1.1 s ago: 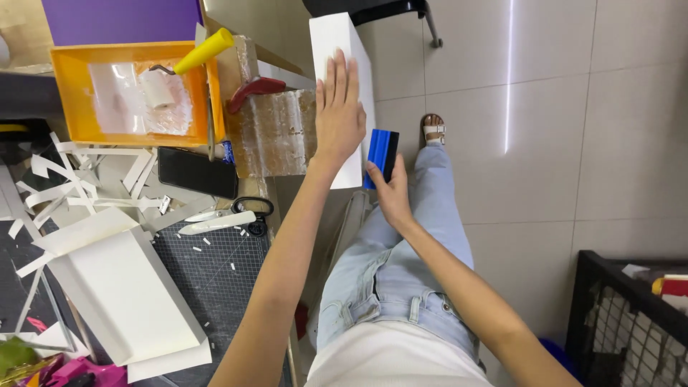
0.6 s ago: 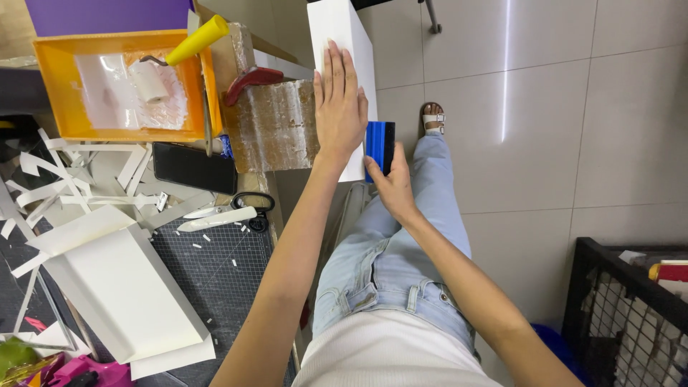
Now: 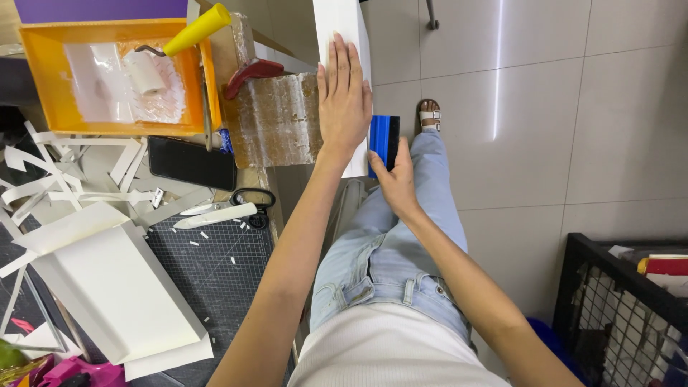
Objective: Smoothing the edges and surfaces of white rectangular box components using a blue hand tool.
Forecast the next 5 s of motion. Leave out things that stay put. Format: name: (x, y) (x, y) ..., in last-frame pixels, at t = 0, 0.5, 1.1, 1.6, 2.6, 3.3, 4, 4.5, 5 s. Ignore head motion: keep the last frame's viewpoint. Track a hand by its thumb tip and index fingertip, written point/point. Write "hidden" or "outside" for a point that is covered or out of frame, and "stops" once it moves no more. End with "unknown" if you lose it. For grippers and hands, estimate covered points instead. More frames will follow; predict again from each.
blue squeegee with black felt edge: (384, 144) (383, 144) (382, 146) (382, 122) (375, 30) outside outside outside outside
white rectangular box component: (344, 77) (345, 79) (343, 81) (346, 84) (345, 69) (342, 64) (337, 59) (339, 62) (345, 62)
left hand: (361, 80)/(351, 44) (362, 80)/(351, 45) (363, 81)/(352, 46) (361, 85)/(348, 56) (352, 102)/(347, 75) (360, 99)/(350, 70) (356, 99)/(347, 67) (361, 102)/(349, 59) (364, 102)/(352, 60)
right hand: (372, 152)/(380, 147) (373, 149)/(380, 143) (371, 152)/(380, 150) (370, 131)/(380, 119) (362, 41)/(369, 33) outside outside outside outside

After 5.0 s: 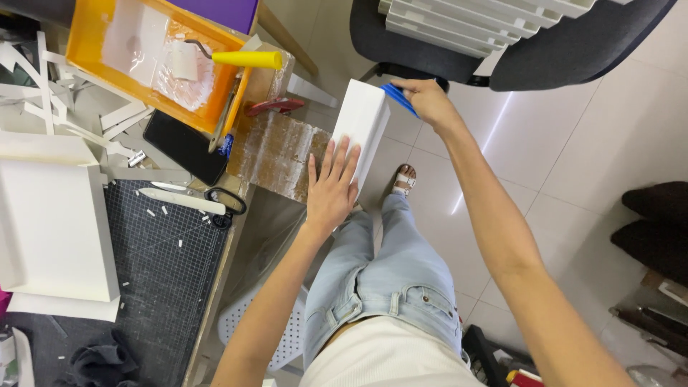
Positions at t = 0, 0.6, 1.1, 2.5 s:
blue squeegee with black felt edge: (400, 99) (397, 107) (363, 143) (333, 189)
white rectangular box component: (355, 143) (353, 146) (354, 139) (348, 164)
left hand: (355, 178)/(360, 146) (357, 180)/(355, 146) (358, 181)/(336, 144) (349, 213)/(322, 206)
right hand: (404, 87)/(391, 74) (397, 92)/(395, 79) (375, 145)/(360, 131) (358, 186)/(327, 179)

